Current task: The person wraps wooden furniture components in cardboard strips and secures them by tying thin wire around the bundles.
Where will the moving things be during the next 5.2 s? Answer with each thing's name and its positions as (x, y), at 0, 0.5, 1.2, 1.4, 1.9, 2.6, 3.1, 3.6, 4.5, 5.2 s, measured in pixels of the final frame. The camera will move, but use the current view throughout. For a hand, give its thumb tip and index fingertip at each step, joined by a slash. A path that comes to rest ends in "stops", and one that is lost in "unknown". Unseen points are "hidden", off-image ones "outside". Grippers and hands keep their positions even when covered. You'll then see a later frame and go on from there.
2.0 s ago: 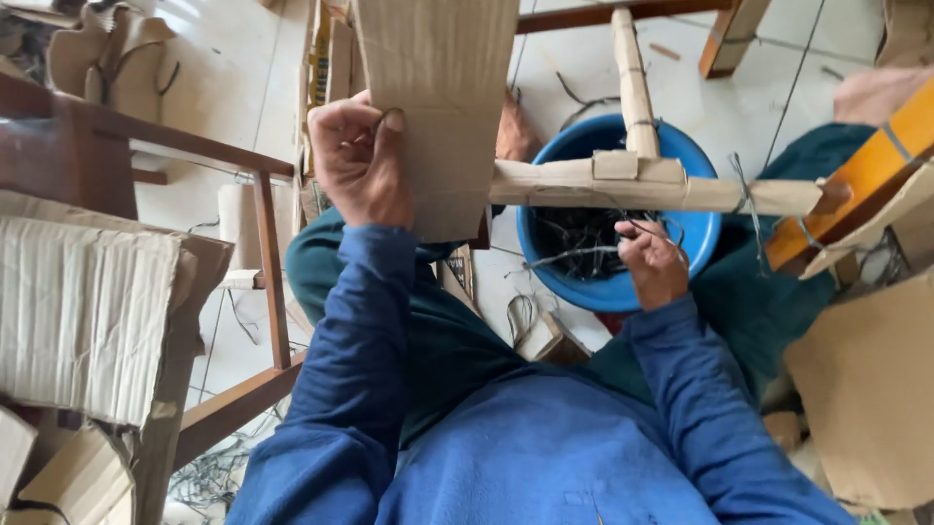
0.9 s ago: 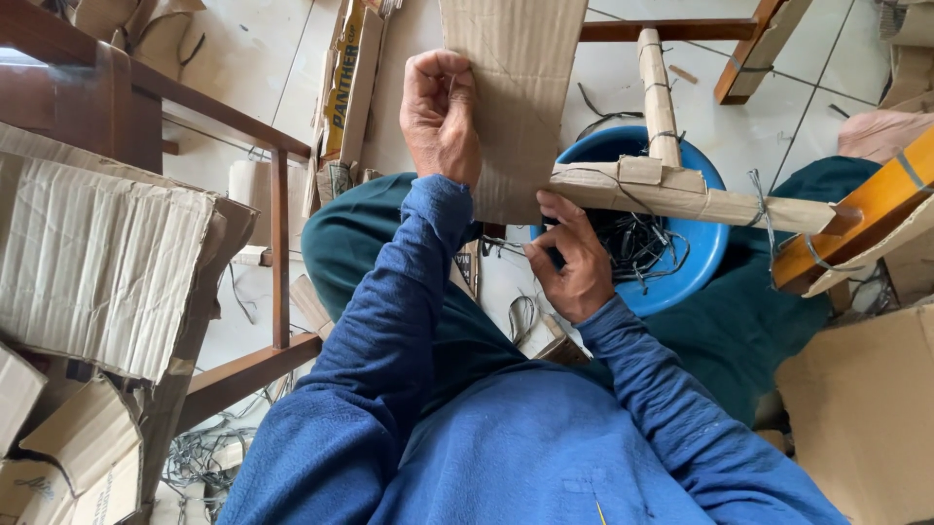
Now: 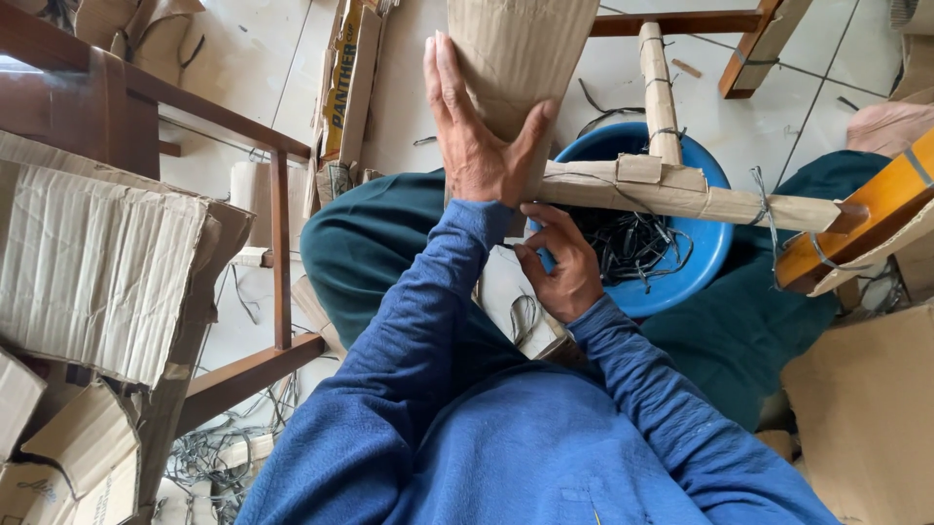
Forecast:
plain brown cardboard strip: (518, 80) (509, 74) (506, 95) (508, 107) (502, 99) (499, 105) (502, 107) (502, 87) stops
thin dark tie wire: (509, 246) (517, 202) (514, 195) (505, 252) (491, 260) (520, 265) (622, 294) (492, 115) (491, 102) (512, 79)
left hand: (550, 110)/(438, 44) (508, 77)/(426, 27) (540, 79)/(495, 39) (541, 89)/(502, 41) (519, 100)/(489, 76) (547, 118)/(506, 98) (546, 118)/(523, 95) (538, 114)/(519, 84) (486, 47)/(506, 48) (454, 29)/(501, 23)
right hand: (520, 246)/(527, 252) (536, 202)/(541, 207) (531, 186)/(545, 201) (525, 257)/(528, 260) (503, 262)/(504, 264) (545, 271)/(549, 274) (640, 259)/(641, 273) (493, 108)/(513, 126) (489, 104)/(510, 117) (527, 7)/(520, 9)

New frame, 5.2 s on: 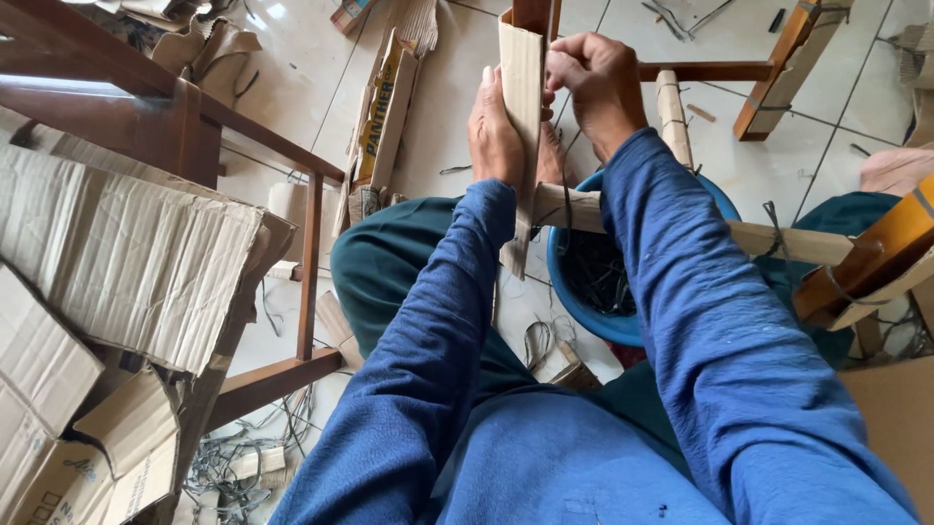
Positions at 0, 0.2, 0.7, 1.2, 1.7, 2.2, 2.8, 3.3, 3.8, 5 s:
plain brown cardboard strip: (522, 131) (519, 130) (528, 121) (529, 73) (532, 70) (530, 64) (527, 71) (525, 138) (530, 141) (339, 204)
thin dark tie wire: (535, 118) (542, 112) (558, 96) hidden hidden hidden hidden (584, 113) (581, 120) (620, 200)
left hand: (485, 75)/(526, 71) (495, 78)/(498, 68) (491, 88)/(495, 54) (513, 107)/(464, 68) (517, 106)/(499, 76) (524, 108)/(511, 85) (526, 109)/(519, 94) (559, 122)/(555, 95) (571, 136)/(561, 107) (368, 165)/(303, 158)
right hand: (550, 58)/(544, 59) (536, 66)/(523, 87) (561, 109)/(563, 88) (488, 103)/(484, 81) (491, 97)/(495, 89) (499, 90)/(498, 66) (495, 99)/(498, 87) (598, 155)/(594, 133) (584, 162)/(576, 151) (648, 208)/(638, 195)

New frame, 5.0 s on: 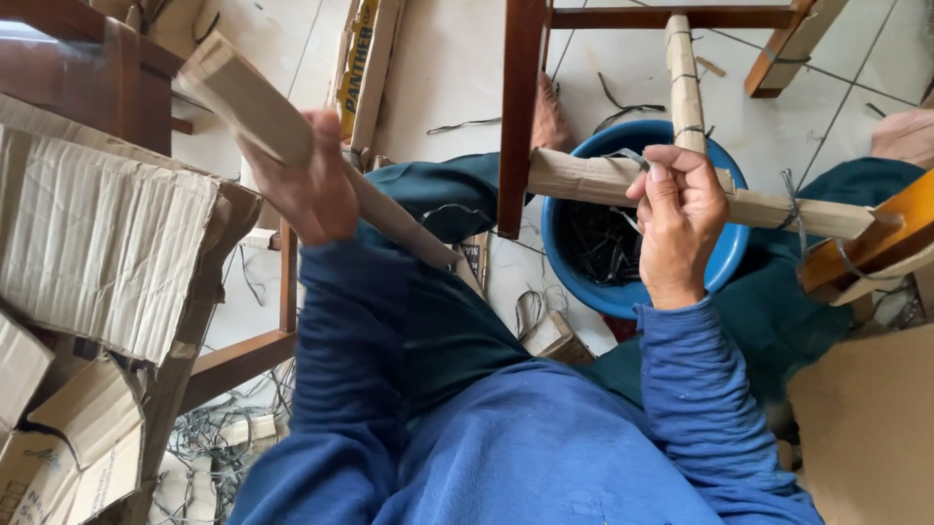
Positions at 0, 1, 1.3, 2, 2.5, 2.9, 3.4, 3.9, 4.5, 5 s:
cardboard strip with green logo: (379, 73) (379, 73) (379, 73) (347, 38) (421, 64) (445, 60) (450, 112) (481, 176) (510, 131) (426, 42)
thin dark tie wire: (628, 156) (634, 164) (637, 161) (634, 161) (555, 182) (548, 146) (546, 149) hidden hidden (567, 141)
left hand: (345, 112)/(270, 103) (380, 156)/(374, 150) (399, 160)/(384, 154) (323, 54)/(328, 54) (407, 97)/(415, 85) (438, 126)/(453, 108) (395, 135)/(446, 133) (446, 154)/(473, 141) (433, 157)/(449, 108) (382, 21)/(390, 27)
right hand: (658, 165)/(648, 150) (662, 173)/(655, 157) (667, 171)/(658, 155) (663, 169)/(652, 155) (525, 188)/(522, 156) (508, 195)/(531, 165) (543, 192)/(530, 164) (499, 203)/(510, 146) (566, 131)/(554, 146) (561, 148)/(552, 131)

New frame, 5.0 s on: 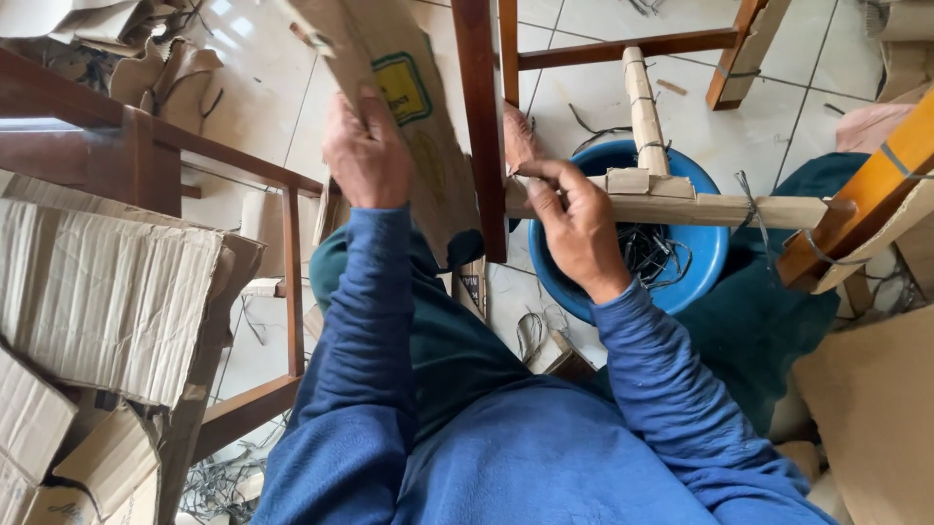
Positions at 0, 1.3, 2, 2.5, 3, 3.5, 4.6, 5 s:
cardboard strip with green logo: (401, 109) (494, 116) (483, 131) (483, 121) (482, 120) (484, 109) (485, 93) (474, 84)
thin dark tie wire: (537, 178) (519, 207) (535, 162) (526, 220) (536, 257) (572, 92) (444, 81) (471, 137)
left hand: (365, 94)/(373, 97) (478, 95)/(487, 123) (482, 114)/(477, 73) (520, 148)/(514, 137) (523, 156)/(504, 129) (518, 150)/(501, 120) (436, 74)/(457, 70) (456, 120)/(464, 102)
right hand: (532, 185)/(523, 170) (495, 246)/(500, 227) (487, 241)/(502, 257) (503, 247)/(522, 243) (540, 268)/(529, 253) (674, 81)/(669, 94) (519, 104)/(510, 111) (507, 146)/(513, 160)

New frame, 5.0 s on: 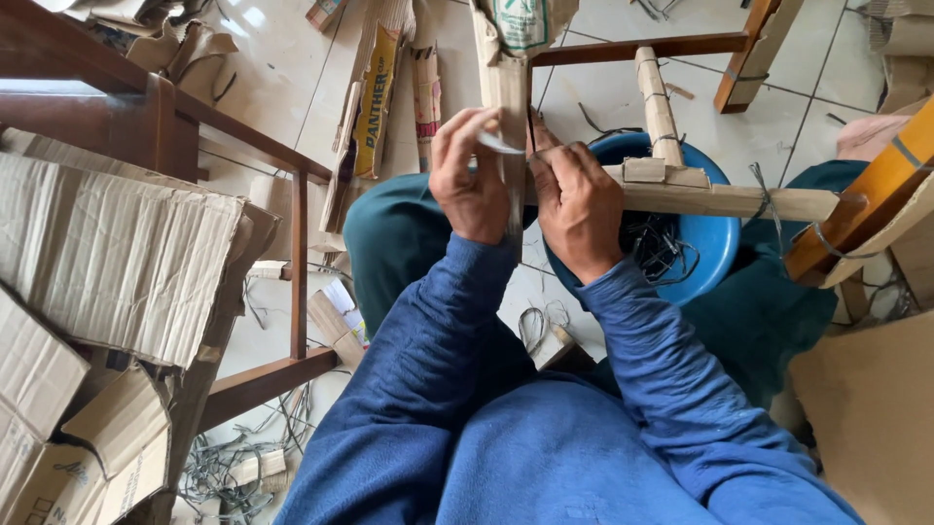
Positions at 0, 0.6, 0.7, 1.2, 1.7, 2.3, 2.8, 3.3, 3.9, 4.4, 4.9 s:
thin dark tie wire: (499, 144) (535, 135) (536, 137) (531, 128) (534, 122) (535, 118) (523, 126) (527, 140) (541, 134) (541, 131) (530, 140)
left hand: (486, 128)/(495, 110) (538, 146)/(546, 139) (538, 146)/(545, 141) (531, 128)/(527, 143) (529, 114)/(522, 151) (530, 124)/(520, 149) (513, 163)/(510, 112) (509, 178)/(521, 132) (546, 155)/(550, 152) (487, 132)/(489, 138) (514, 156)/(516, 141)
right hand: (535, 156)/(539, 169) (539, 141)/(541, 139) (551, 134)/(553, 130) (522, 146)/(536, 125) (528, 139)/(538, 113) (541, 126)/(540, 128) (539, 134)/(528, 118) (538, 144)/(542, 154) (546, 125)/(543, 139) (597, 116)/(590, 152) (599, 97)/(582, 134)

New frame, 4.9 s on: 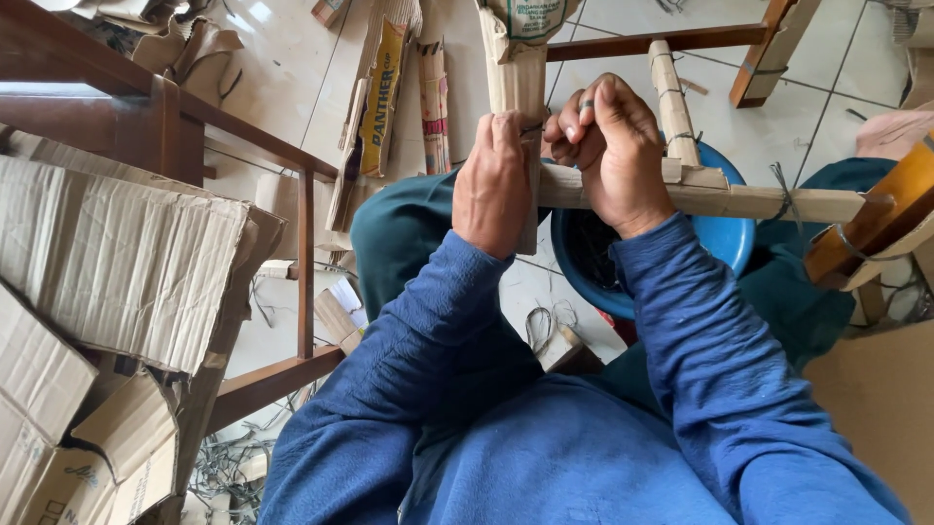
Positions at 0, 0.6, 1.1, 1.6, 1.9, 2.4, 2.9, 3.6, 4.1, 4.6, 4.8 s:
thin dark tie wire: (534, 128) (531, 132) (539, 134) (536, 152) (542, 145) (549, 148) (545, 144) (542, 131) (538, 125) (526, 121) (524, 120)
left hand: (519, 145)/(520, 129) (535, 141)/(507, 145) (531, 142)/(520, 160) (513, 176)/(518, 187) (521, 171)/(523, 188) (538, 157)/(547, 154) (540, 161)/(551, 160) (537, 141)/(524, 128) (536, 139)/(527, 116) (532, 156)/(530, 119) (533, 157)/(525, 120)
right hand: (605, 82)/(588, 121) (602, 82)/(587, 124) (605, 77)/(593, 113) (575, 53)/(577, 96) (585, 57)/(583, 91) (625, 161)/(614, 200) (556, 142)/(555, 123) (551, 140)/(552, 144) (548, 145)/(550, 137) (545, 143)/(540, 133) (540, 150)/(535, 137)

